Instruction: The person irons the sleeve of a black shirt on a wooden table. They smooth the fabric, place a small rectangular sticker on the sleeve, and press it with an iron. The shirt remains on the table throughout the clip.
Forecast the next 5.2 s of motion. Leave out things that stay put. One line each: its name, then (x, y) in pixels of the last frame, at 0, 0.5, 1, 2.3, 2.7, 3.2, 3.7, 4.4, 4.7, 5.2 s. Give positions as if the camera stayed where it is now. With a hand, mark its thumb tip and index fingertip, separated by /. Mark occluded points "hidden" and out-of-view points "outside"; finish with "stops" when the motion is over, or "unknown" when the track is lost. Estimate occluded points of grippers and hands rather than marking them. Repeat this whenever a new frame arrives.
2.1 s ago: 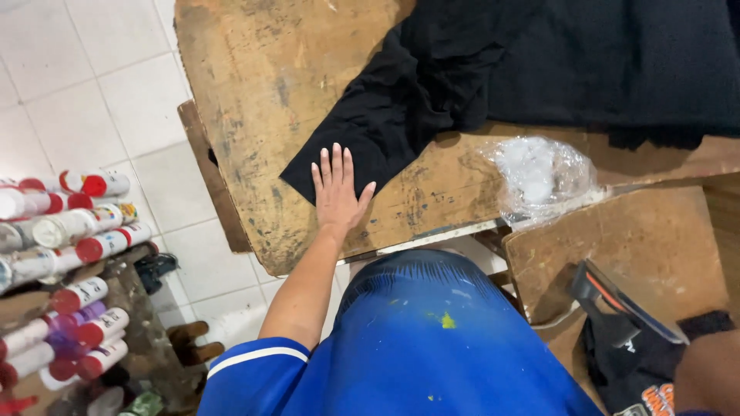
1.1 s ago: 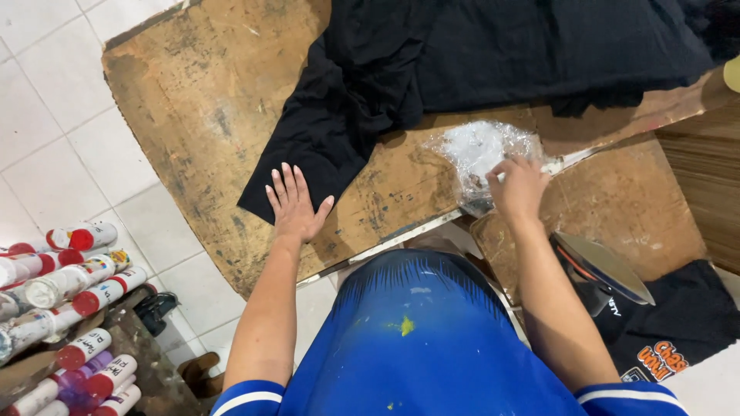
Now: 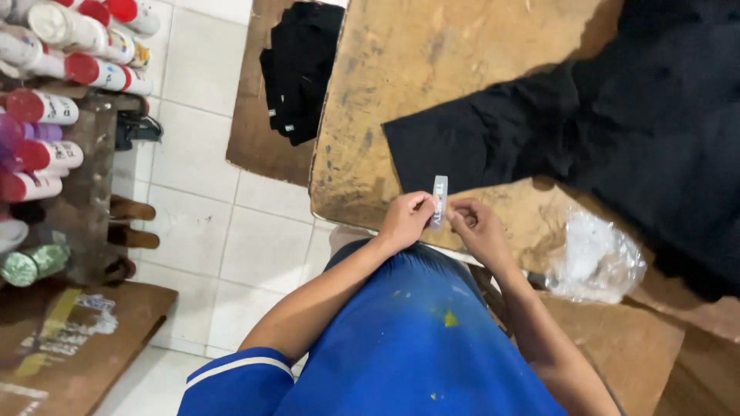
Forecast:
small rectangular logo sticker: (439, 201) (434, 164) (428, 153) stops
left hand: (433, 202)/(439, 207) (414, 189)/(411, 179) (428, 192)/(417, 153) (433, 190)/(417, 149) (436, 189)/(417, 148) (433, 190)/(415, 149) (403, 215)/(396, 180) (424, 194)/(427, 161) stops
right hand: (450, 213)/(454, 203) (439, 170)/(437, 166) (434, 159)/(440, 157) (431, 161)/(437, 161) (431, 161)/(436, 162) (431, 161)/(437, 162) (432, 161)/(437, 162) (432, 160)/(437, 162) (443, 155)/(446, 151) (435, 161)/(430, 141)

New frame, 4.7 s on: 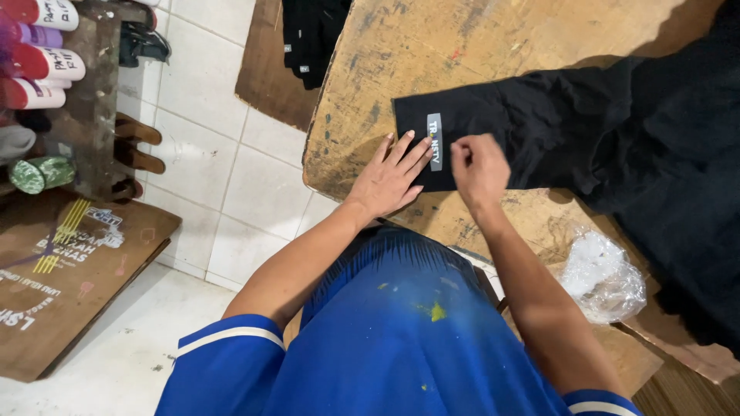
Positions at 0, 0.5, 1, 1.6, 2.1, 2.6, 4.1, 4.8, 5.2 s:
left hand: (422, 188)/(433, 150) (422, 187)/(434, 149) (396, 204)/(401, 165) unknown
right hand: (452, 145)/(456, 141) (441, 151)/(440, 127) stops

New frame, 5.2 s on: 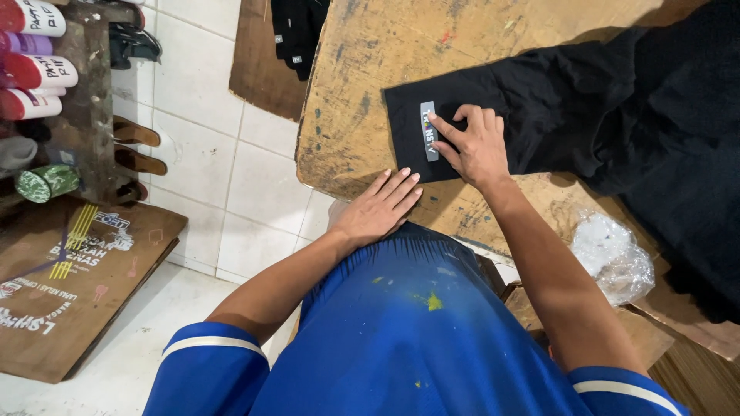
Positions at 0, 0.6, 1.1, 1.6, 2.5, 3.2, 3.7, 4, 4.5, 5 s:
clothes iron: hidden hidden hidden hidden hidden (561, 392) (561, 392) (562, 389) (587, 374) (456, 238)
left hand: (404, 220)/(421, 190) (401, 202)/(411, 175) (395, 200)/(403, 173) (405, 200)/(415, 166) (415, 174)/(426, 140) (415, 177)/(429, 140) stops
right hand: (434, 143)/(435, 119) (434, 143)/(434, 118) (435, 142)/(433, 118) (434, 142)/(434, 118) (435, 142)/(433, 117) (497, 245)/(502, 235) (510, 378)/(509, 397) (536, 380)/(538, 390) (600, 375)/(596, 375) (453, 215)/(477, 224)

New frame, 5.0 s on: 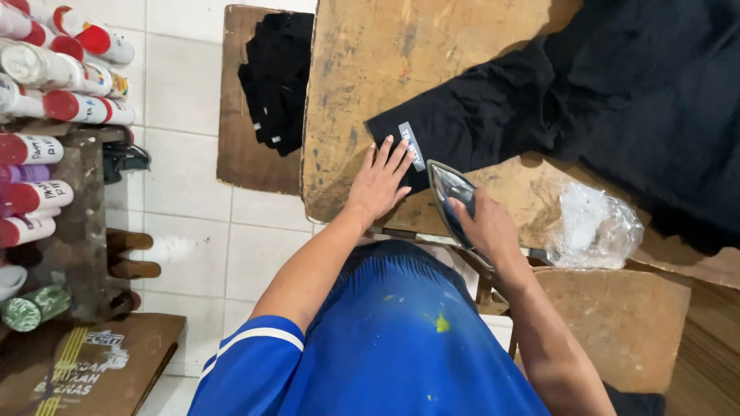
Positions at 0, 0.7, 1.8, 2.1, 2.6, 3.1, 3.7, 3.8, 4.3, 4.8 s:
clothes iron: (460, 210) (450, 186) (437, 148) (439, 147) (434, 147) (436, 142) (443, 160) (440, 160) (438, 156) (443, 165)
left hand: (410, 189)/(412, 153) (408, 188)/(414, 150) (409, 189)/(412, 151) (408, 189)/(411, 151) (407, 188)/(404, 152) (401, 174)/(393, 131) stops
right hand: (451, 203)/(473, 208) (439, 191)/(461, 196) (437, 153)/(462, 153) (438, 153)/(462, 151) (434, 155)/(457, 152) (431, 157)/(456, 154) (444, 174)/(466, 173) (440, 173)/(462, 172) stops

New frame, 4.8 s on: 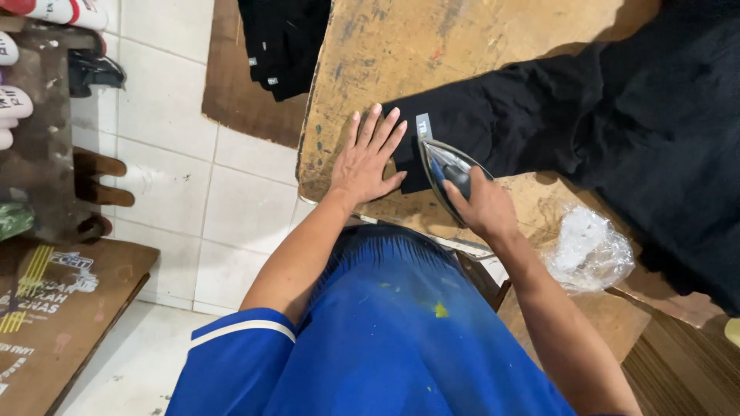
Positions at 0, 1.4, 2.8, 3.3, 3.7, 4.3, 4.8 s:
clothes iron: (456, 179) (454, 186) (464, 193) (458, 187) (456, 187) (453, 170) (453, 166)
right hand: (446, 185)/(470, 186) (443, 193)/(469, 196) (452, 199)/(476, 203) (444, 191)/(469, 199) (445, 193)/(470, 199) (446, 177)/(469, 178) (445, 175)/(470, 176)

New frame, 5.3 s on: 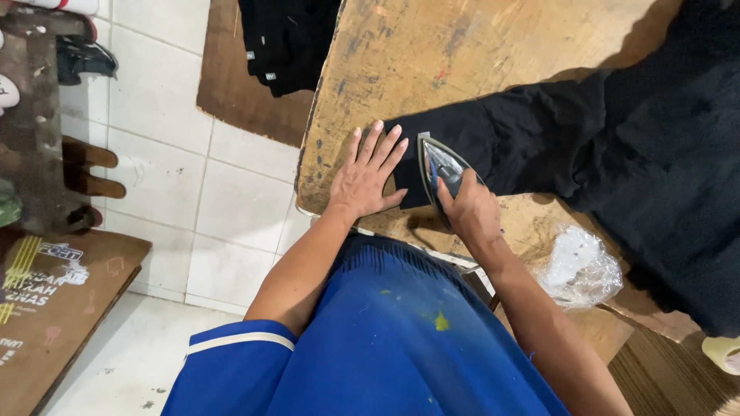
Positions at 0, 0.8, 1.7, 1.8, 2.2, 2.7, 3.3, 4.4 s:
small rectangular logo sticker: (423, 138) (423, 138) (423, 138) (423, 138) (423, 138) (423, 138) (423, 138) (427, 216)
clothes iron: (449, 177) (446, 196) (597, 384) (600, 387) (555, 383) (549, 377) stops
black shirt: (661, 150) (661, 150) (661, 150) (661, 150) (661, 150) (661, 150) (633, 147) (650, 130)
left hand: (406, 190)/(408, 139) (367, 219)/(361, 172) (402, 211)/(389, 188) (400, 197)/(387, 178) (381, 164)/(376, 155) (383, 163)/(379, 158) (391, 159)/(383, 156) (378, 257)/(386, 245)
right hand: (441, 182)/(464, 185) (447, 195)/(469, 197) (609, 403)/(600, 392) (607, 405)/(596, 387) (548, 403)/(537, 391) (523, 370)/(507, 367) (543, 141)/(554, 146) outside

